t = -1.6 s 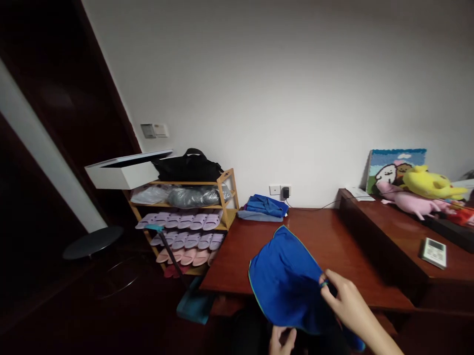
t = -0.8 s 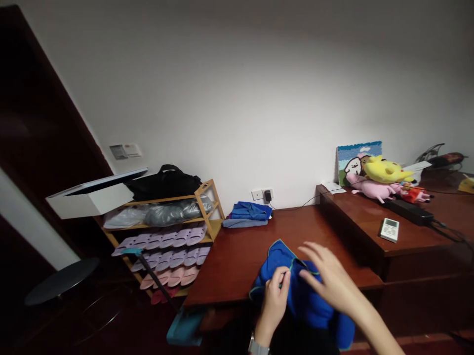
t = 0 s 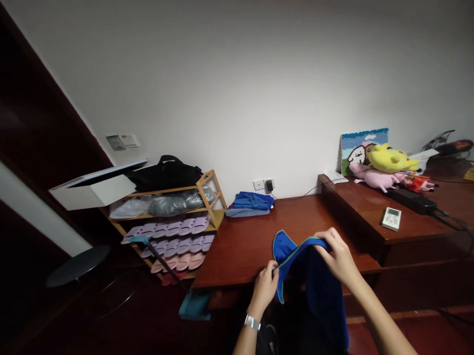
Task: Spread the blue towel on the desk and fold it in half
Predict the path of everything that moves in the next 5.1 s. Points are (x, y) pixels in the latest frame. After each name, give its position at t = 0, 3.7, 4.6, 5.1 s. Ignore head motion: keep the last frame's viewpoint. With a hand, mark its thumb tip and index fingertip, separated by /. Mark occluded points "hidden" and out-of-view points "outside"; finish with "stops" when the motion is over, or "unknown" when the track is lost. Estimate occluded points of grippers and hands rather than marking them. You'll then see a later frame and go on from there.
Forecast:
blue towel with green trim: (315, 276) (275, 245) stops
left hand: (276, 269)/(279, 266) (224, 257)/(224, 258) (232, 262)/(237, 252) (221, 269)/(225, 259)

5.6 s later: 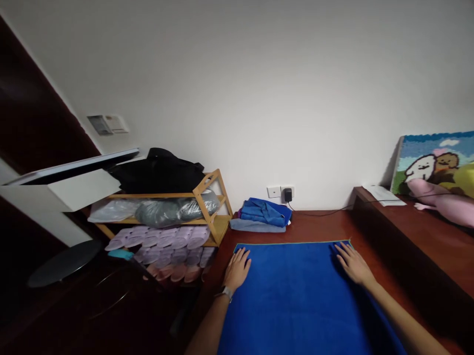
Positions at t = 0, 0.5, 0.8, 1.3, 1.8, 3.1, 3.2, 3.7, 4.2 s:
left hand: (249, 260)/(250, 251) (251, 252)/(249, 243) (306, 251)/(304, 242) (255, 248)/(251, 239) (249, 245)/(246, 237) (291, 271)/(287, 256) (315, 280)/(311, 264) (242, 289)/(236, 274) (259, 290)/(253, 273)

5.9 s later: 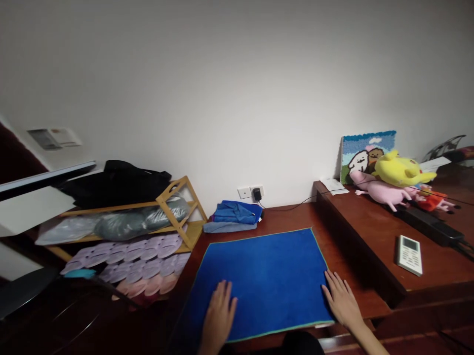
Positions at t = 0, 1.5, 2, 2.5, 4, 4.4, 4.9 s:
blue towel with green trim: (263, 281) (234, 293) (234, 291) (208, 297) (247, 335) (260, 279) (265, 284)
right hand: (323, 287)/(324, 274) (218, 237)/(216, 238) (213, 252)/(211, 250) (207, 237)/(212, 236) (335, 263)/(339, 250) (287, 223)/(289, 223) (282, 291)/(290, 275)

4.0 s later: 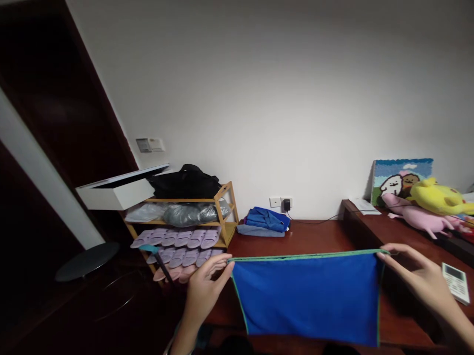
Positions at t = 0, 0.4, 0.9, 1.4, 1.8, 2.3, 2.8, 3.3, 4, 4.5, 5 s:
blue towel with green trim: (310, 298) (297, 278) (295, 288) (295, 289) (294, 290) (292, 287) stops
left hand: (233, 263)/(230, 258) (254, 245)/(253, 242) (270, 273)/(269, 261) (277, 289)/(277, 281) (279, 299)/(276, 281) (296, 266)/(294, 256) (280, 252)/(278, 244) (298, 253)/(297, 244) (280, 254)/(276, 245) (306, 283)/(304, 270) (271, 287)/(267, 273)
right hand: (380, 257)/(381, 251) (322, 230)/(323, 231) (313, 296)/(318, 283) (312, 267)/(315, 257) (309, 262)/(310, 253) (308, 254)/(311, 246) (308, 255)/(311, 247) (309, 254)/(312, 246) (311, 257)/(313, 249) (314, 276)/(315, 265) (315, 284)/(318, 272)

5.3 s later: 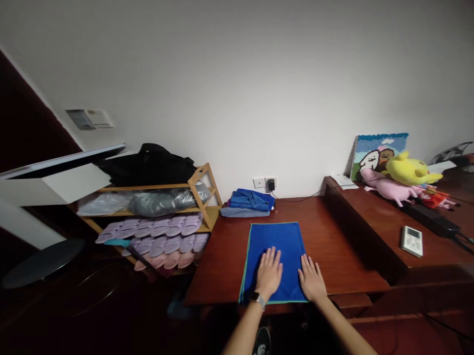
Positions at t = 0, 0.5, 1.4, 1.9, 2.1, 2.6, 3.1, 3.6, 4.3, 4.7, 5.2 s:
left hand: (280, 265)/(279, 251) (258, 282)/(256, 266) (264, 234)/(262, 226) (281, 229)/(280, 222) (285, 229)/(284, 223) (255, 231)/(251, 224) (266, 226)/(263, 220) (276, 225)/(274, 220) (259, 237)/(254, 229) (258, 236)/(252, 229) (289, 249)/(285, 238)
right hand: (299, 271)/(301, 257) (299, 271)/(302, 258) (290, 229)/(293, 222) (290, 228)/(292, 221) (290, 228)/(292, 221) (289, 228)/(292, 221) (289, 226)/(291, 219) (290, 226)/(292, 219) (290, 228)/(292, 221) (293, 244)/(296, 235) (294, 245)/(296, 236)

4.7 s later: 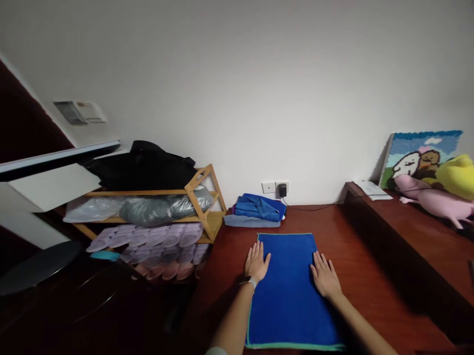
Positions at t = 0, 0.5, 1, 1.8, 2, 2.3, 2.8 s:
left hand: (269, 255)/(261, 244) (308, 275)/(302, 260) (269, 283)/(260, 267) (295, 305)/(286, 283) (275, 314)/(266, 290) (275, 315)/(267, 291) (314, 317)/(306, 290)
right hand: (311, 268)/(314, 255) (313, 270)/(314, 256) (314, 278)/(316, 263) (316, 294)/(318, 276) (316, 293)/(318, 276) (323, 316)/(325, 294) (327, 328)/(325, 303)

